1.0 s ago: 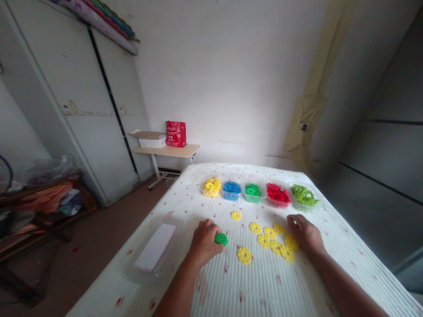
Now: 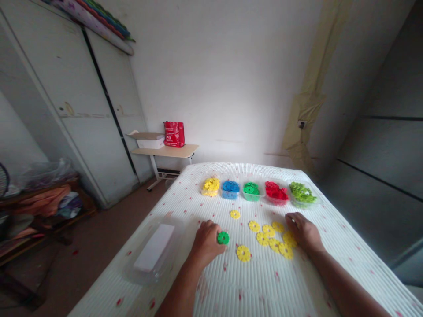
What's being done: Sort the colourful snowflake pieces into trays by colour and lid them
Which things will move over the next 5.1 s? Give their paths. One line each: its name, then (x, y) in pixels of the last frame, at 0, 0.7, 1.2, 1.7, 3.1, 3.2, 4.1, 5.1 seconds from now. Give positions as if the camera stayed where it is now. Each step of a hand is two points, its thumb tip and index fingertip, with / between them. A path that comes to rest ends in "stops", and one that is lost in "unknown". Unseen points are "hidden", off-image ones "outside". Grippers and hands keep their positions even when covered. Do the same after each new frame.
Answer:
stack of green snowflake pieces: (223, 238) (234, 233) (233, 234) (243, 198) hidden hidden hidden hidden
yellow snowflake piece: (235, 214) (235, 214) (235, 214) (235, 214) (235, 214) (235, 214) (235, 214) (209, 190)
left hand: (221, 246)/(219, 237) (226, 238)/(229, 225) (208, 223)/(213, 220) (209, 223)/(215, 221) (222, 234)/(225, 221) (225, 237)/(228, 223) (235, 218)/(234, 211) (212, 193)/(210, 188)
right hand: (288, 218)/(285, 219) (285, 219)/(281, 220) (234, 242)/(229, 230) (243, 203)/(240, 198) (265, 217)/(259, 214) (272, 216)/(266, 214) (269, 220)/(262, 218) (269, 222)/(262, 220)

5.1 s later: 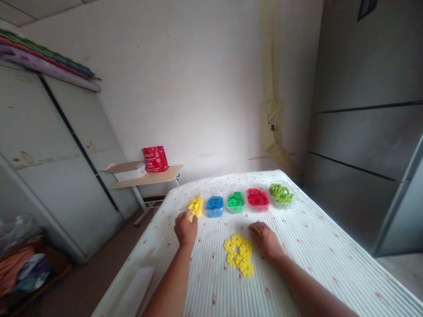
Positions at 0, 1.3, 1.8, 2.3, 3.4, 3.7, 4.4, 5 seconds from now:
left hand: (194, 216)/(192, 212) (196, 235)/(200, 234) (196, 236)/(200, 234) (197, 236)/(200, 234) (202, 237)/(206, 235) (214, 243)/(217, 240) (218, 248)/(221, 241) (230, 250)/(228, 240)
right hand: (253, 233)/(247, 232) (254, 257)/(248, 247) (249, 251)/(247, 244) (250, 254)/(247, 248) (244, 224)/(244, 228) (250, 233)/(248, 230) (241, 241)/(236, 229) (241, 246)/(236, 235)

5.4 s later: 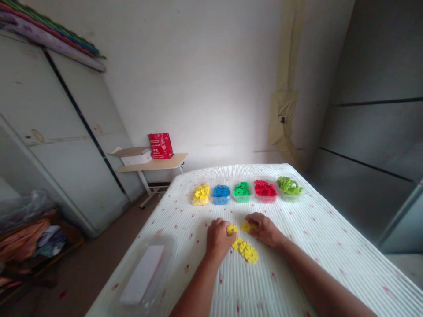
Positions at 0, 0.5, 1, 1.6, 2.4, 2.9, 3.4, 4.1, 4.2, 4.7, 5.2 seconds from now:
small bunch of yellow snowflake pieces: (232, 230) (240, 227) (240, 229) (201, 196) hidden hidden hidden hidden hidden hidden hidden
small bunch of yellow snowflake pieces: (251, 231) (251, 231) (251, 231) (251, 231) (254, 243) (251, 252) (218, 210) hidden hidden hidden hidden
small bunch of yellow snowflake pieces: (245, 249) (245, 249) (245, 249) (245, 249) (245, 249) (245, 249) (245, 249) (245, 249) (242, 248) (245, 251) (237, 244)
left hand: (233, 234)/(231, 228) (240, 234)/(240, 225) (240, 233)/(238, 227) (205, 197)/(201, 193) (210, 224)/(213, 223) (210, 224)/(214, 223) (197, 221)/(199, 219) (225, 236)/(226, 231) (237, 249)/(236, 236) (247, 261)/(247, 247) (239, 253)/(238, 241)
right hand: (252, 232)/(245, 222) (257, 219)/(252, 215) (256, 219)/(252, 216) (254, 220)/(251, 218) (255, 251)/(244, 235) (252, 260)/(244, 244) (216, 214)/(210, 202) (263, 216)/(258, 217) (270, 217)/(265, 217) stops

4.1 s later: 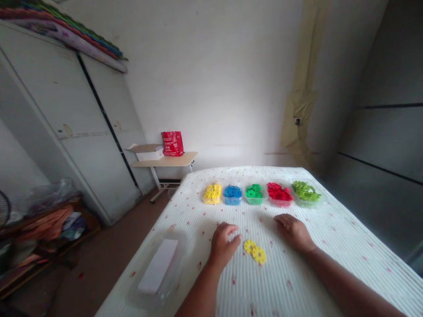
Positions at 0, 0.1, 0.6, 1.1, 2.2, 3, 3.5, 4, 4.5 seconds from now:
small bunch of yellow snowflake pieces: (255, 252) (255, 250) (258, 253) (249, 246) (213, 189) hidden hidden hidden hidden
left hand: (238, 236)/(239, 231) (250, 250)/(249, 237) (261, 264)/(261, 249) (252, 255)/(250, 243) (216, 190)/(213, 186) (233, 227)/(239, 229) stops
right hand: (278, 220)/(272, 220) (285, 221)/(278, 221) (284, 224)/(277, 224) (284, 225)/(278, 224) (282, 224)/(276, 225) stops

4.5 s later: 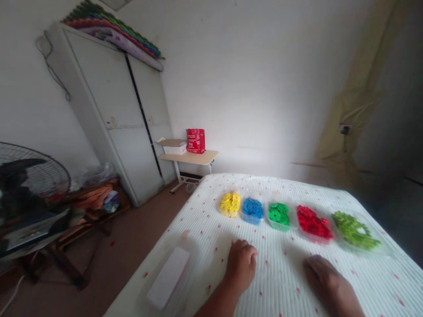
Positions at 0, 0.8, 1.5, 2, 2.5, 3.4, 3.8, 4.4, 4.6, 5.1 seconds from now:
clear tray of yellow pieces: (230, 204) (230, 204) (231, 222) (232, 237) (296, 304) (299, 310) stops
clear plastic lid with label: (169, 276) (170, 280) (168, 272) (179, 266) (247, 281) (296, 298) (296, 295) (301, 301) stops
left hand: (250, 255)/(257, 257) (177, 296)/(166, 259) (164, 291)/(159, 256) (175, 296)/(174, 250) (214, 282)/(254, 280) (268, 283)/(267, 269) (271, 281)/(269, 263) (275, 249)/(268, 258) stops

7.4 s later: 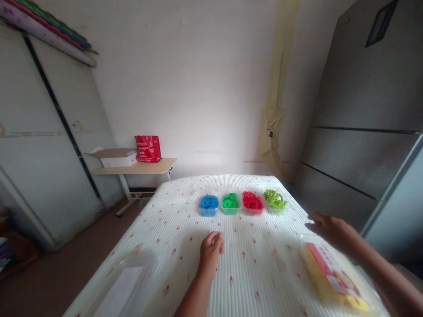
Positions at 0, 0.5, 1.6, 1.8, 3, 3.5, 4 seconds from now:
clear tray of blue pieces: (209, 205) (208, 206) (211, 259) stops
clear plastic lid with label: (120, 292) (120, 292) (119, 295) (119, 295) (187, 258) (211, 254) (211, 251)
left hand: (223, 234)/(224, 237) (193, 241)/(195, 242) (130, 314)/(123, 279) (131, 312)/(120, 283) (160, 262)/(197, 255) (195, 256)/(196, 250) (194, 246)/(191, 236)
right hand: (308, 223)/(308, 224) (211, 222)/(214, 214) (233, 265)/(230, 262) (237, 259)/(235, 259) (226, 232)/(223, 222) (224, 225)/(221, 218) (220, 224)/(218, 220)

